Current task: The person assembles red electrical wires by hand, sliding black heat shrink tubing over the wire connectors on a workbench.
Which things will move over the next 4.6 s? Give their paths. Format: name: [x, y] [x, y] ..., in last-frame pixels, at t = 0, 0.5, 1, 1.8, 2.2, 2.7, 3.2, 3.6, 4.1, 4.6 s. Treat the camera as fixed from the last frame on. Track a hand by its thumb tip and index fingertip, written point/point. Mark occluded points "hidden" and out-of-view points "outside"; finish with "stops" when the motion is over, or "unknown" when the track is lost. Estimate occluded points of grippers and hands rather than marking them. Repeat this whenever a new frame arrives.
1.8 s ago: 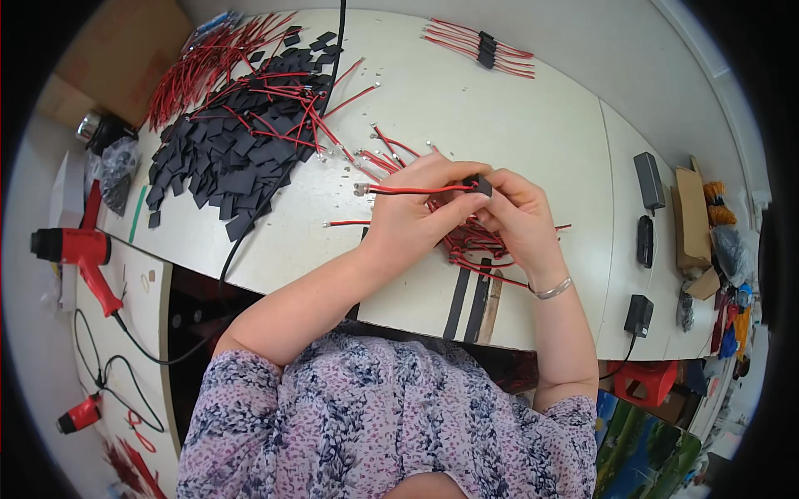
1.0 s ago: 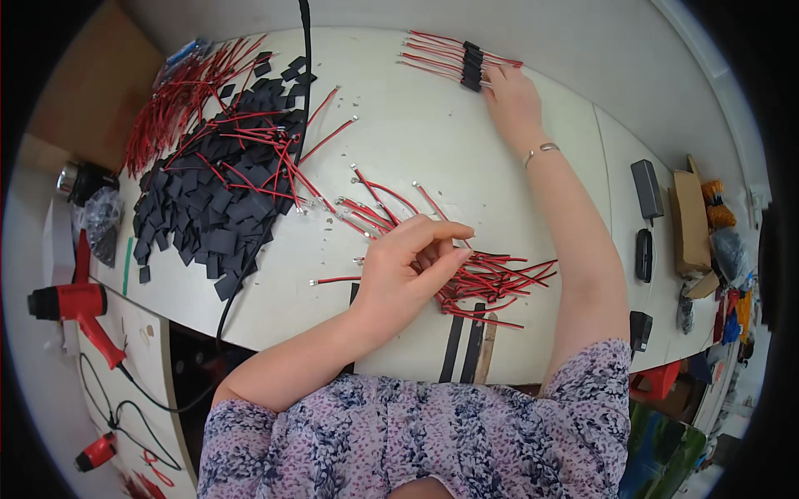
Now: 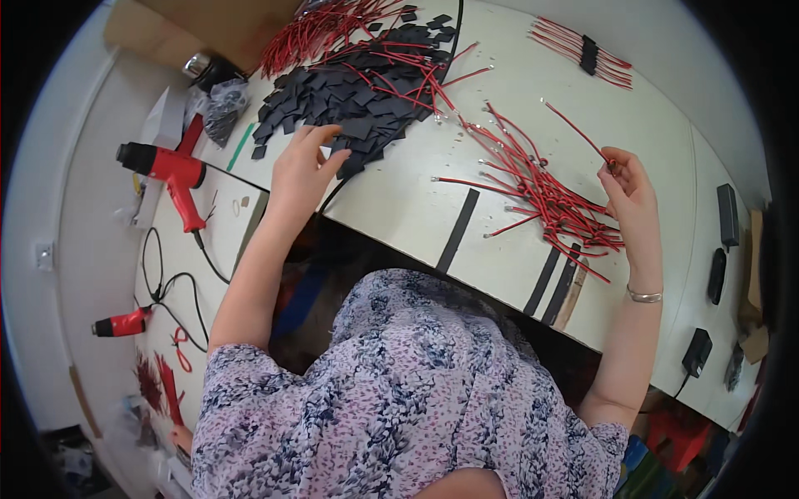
red wire with connector: [611, 163] [612, 153] [572, 164] [615, 160] [592, 163] [566, 190] [593, 164] [586, 182] [595, 175] [588, 74]
black heat shrink sleeve: hidden [400, 141] [560, 196] [486, 111] [500, 129] [562, 188] [593, 164] [587, 183] [596, 175] [588, 74]
left hand: [345, 158]/[339, 134] [394, 148]/[390, 136] [543, 183]/[542, 177] [491, 131]/[479, 113] [496, 144]/[499, 126] [532, 184]/[554, 171] [545, 186]/[552, 165] [570, 197]/[579, 174] [586, 196]/[595, 164] [575, 221]/[583, 192]
right hand: [611, 160]/[602, 156] [605, 163]/[601, 172] [557, 180]/[568, 184] [609, 176]/[606, 181] [592, 183]/[590, 180] [562, 193]/[560, 192] [585, 177]/[577, 172] [580, 185]/[570, 182] [590, 183]/[580, 182] [601, 88]/[602, 81]

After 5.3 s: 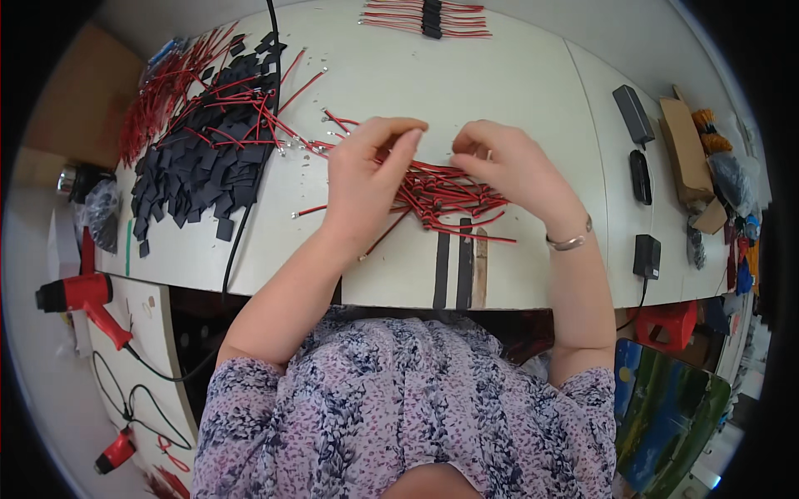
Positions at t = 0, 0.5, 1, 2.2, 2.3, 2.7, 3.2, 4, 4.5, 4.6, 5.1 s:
red wire with connector: hidden [462, 134] [476, 128] [456, 122] [461, 117] [437, 133] [454, 140] [432, 167] [432, 157] [438, 156] [450, 157]
black heat shrink sleeve: hidden hidden hidden [443, 170] [441, 158] [416, 154] [317, 141] [427, 166] [432, 157] [440, 156] [452, 156]
left hand: [417, 139]/[421, 130] [417, 133]/[417, 119] [349, 116]/[356, 103] [428, 159]/[439, 144] [427, 152]/[438, 136] [412, 170]/[403, 139] [318, 158]/[308, 142] [411, 180]/[428, 151] [433, 173]/[431, 144] [443, 172]/[441, 145] [451, 170]/[453, 146]
right hand: [462, 154]/[467, 152] [461, 146]/[465, 138] [472, 135]/[479, 153] [448, 147]/[461, 154] [451, 143]/[462, 151] [445, 148]/[447, 152] [468, 147]/[467, 150] [441, 169]/[444, 171] [444, 163]/[437, 169] [447, 158]/[439, 165] [458, 157]/[449, 162]

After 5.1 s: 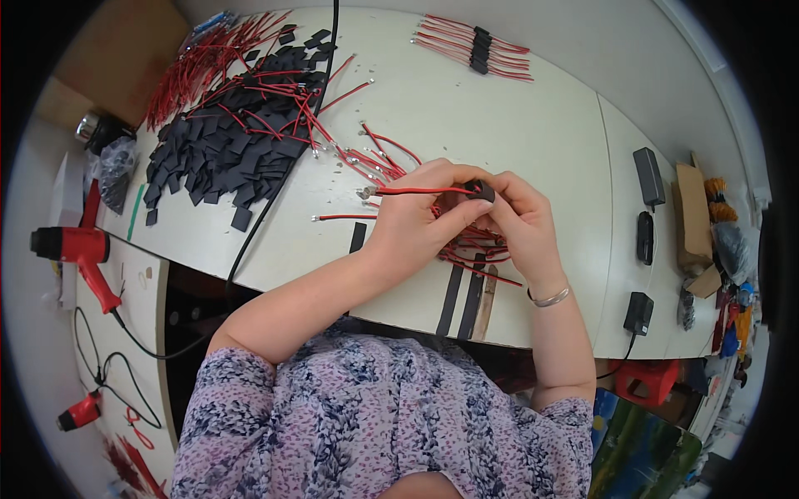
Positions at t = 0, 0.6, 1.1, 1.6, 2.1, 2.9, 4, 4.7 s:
red wire with connector: [478, 191] [495, 76] [479, 72] stops
black heat shrink sleeve: [479, 191] [495, 76] [479, 72] stops
red wire with connector: hidden hidden hidden hidden [488, 162] [453, 177] [479, 155] [481, 169]
black heat shrink sleeve: hidden hidden hidden hidden hidden hidden [427, 172] [338, 145]
left hand: [476, 204]/[482, 181] [478, 215]/[481, 192] [469, 199]/[474, 189] [417, 142]/[426, 132] [418, 145]/[425, 137] [352, 110]/[371, 104] [408, 167]/[419, 152] [348, 161]/[337, 148]
right hand: [483, 192]/[474, 195] [509, 90]/[510, 83] [510, 106]/[514, 96] [470, 191]/[477, 191] [486, 170]/[490, 171] [462, 185]/[461, 181] [473, 178]/[473, 177] [486, 179]/[484, 184]

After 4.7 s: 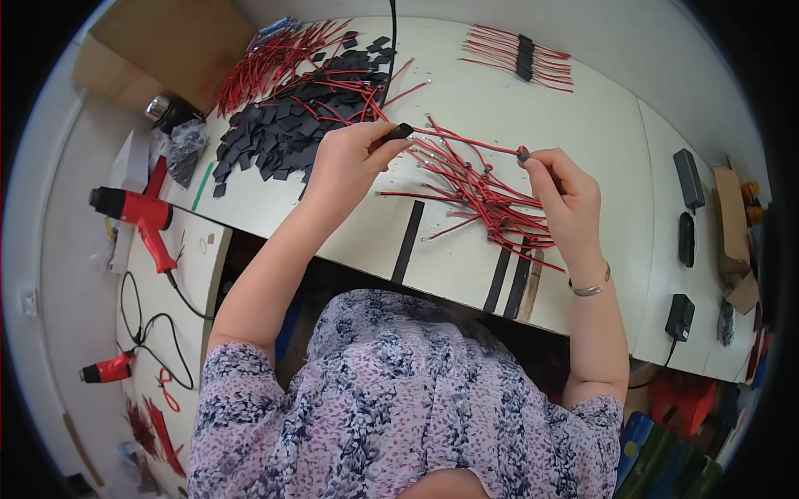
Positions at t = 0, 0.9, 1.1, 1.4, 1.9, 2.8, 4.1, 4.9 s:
red wire with connector: [523, 153] [495, 177] [494, 180] [507, 156] [517, 168] [523, 82] stops
black heat shrink sleeve: [398, 132] [491, 175] [491, 180] [507, 156] [519, 168] [523, 82] stops
red wire with connector: hidden hidden hidden hidden hidden hidden [537, 140] [520, 132]
left hand: [406, 146]/[397, 135] [475, 185]/[492, 165] [479, 187]/[497, 166] [483, 192]/[486, 170] [519, 182]/[519, 154] [516, 223]/[519, 200] [381, 163]/[378, 146] [392, 134]/[404, 123]
right hand: [528, 162]/[527, 167] [501, 184]/[503, 185] [502, 184]/[501, 189] [516, 163]/[506, 166] [522, 172]/[510, 172] [536, 89]/[537, 83] [541, 149]/[550, 155] [516, 150]/[510, 151]

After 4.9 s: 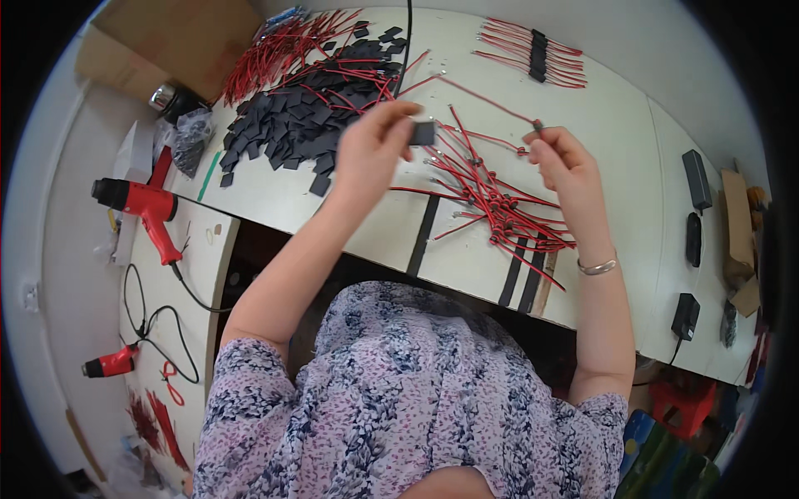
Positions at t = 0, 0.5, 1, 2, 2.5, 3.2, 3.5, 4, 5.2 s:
red wire with connector: [537, 126] [526, 134] [533, 139] [509, 150] [520, 160] [547, 80] [537, 82] stops
black heat shrink sleeve: [422, 133] [497, 154] [401, 119] [509, 150] [522, 159] [547, 80] [537, 82] stops
red wire with connector: [521, 151] [521, 151] [521, 151] [521, 151] [521, 151] [521, 151] [521, 151] [525, 147] [559, 132]
left hand: [408, 124]/[419, 114] [494, 170]/[490, 140] [407, 132]/[399, 118] [487, 184]/[495, 153] [517, 173]/[520, 150] [496, 141]/[478, 110] [494, 141]/[488, 118] [493, 137]/[495, 123] [337, 137]/[338, 133]
right hand: [533, 144]/[526, 145] [521, 148]/[526, 163] [536, 151]/[536, 154] [517, 161]/[508, 163] [522, 160]/[509, 159] [558, 93]/[558, 84] [549, 91]/[550, 80] [531, 152]/[538, 147] [560, 139]/[550, 150]

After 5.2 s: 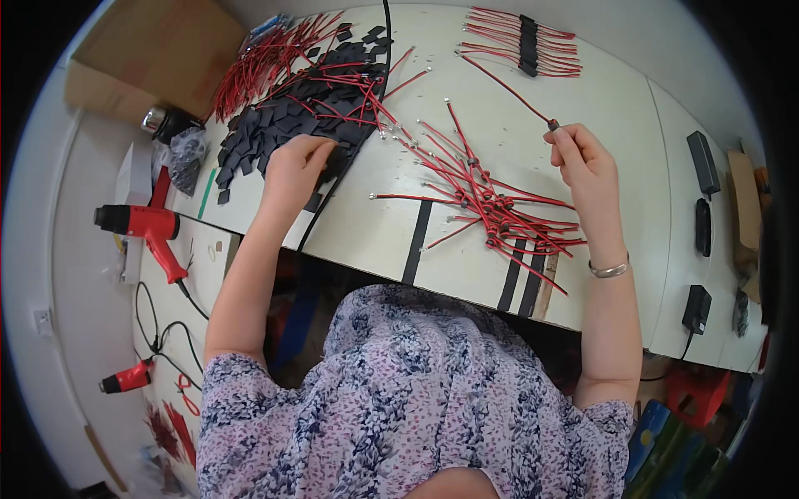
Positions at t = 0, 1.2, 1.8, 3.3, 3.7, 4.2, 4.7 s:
red wire with connector: [553, 125] [522, 150] [491, 169] [519, 160] [536, 78] [524, 75] [524, 75]
black heat shrink sleeve: [337, 152] [395, 128] [477, 163] [522, 161] [536, 78] [524, 75] [524, 75]
left hand: [327, 146]/[329, 141] [401, 142]/[393, 126] [463, 169]/[476, 152] [522, 174]/[528, 147] [511, 158]/[514, 146] [496, 135]/[499, 133] [474, 121]/[482, 115]
right hand: [556, 132]/[546, 144] [528, 162]/[534, 165] [503, 179]/[502, 177] [528, 162]/[519, 164] [550, 88]/[549, 80] [558, 97]/[562, 85] [495, 182]/[503, 180]

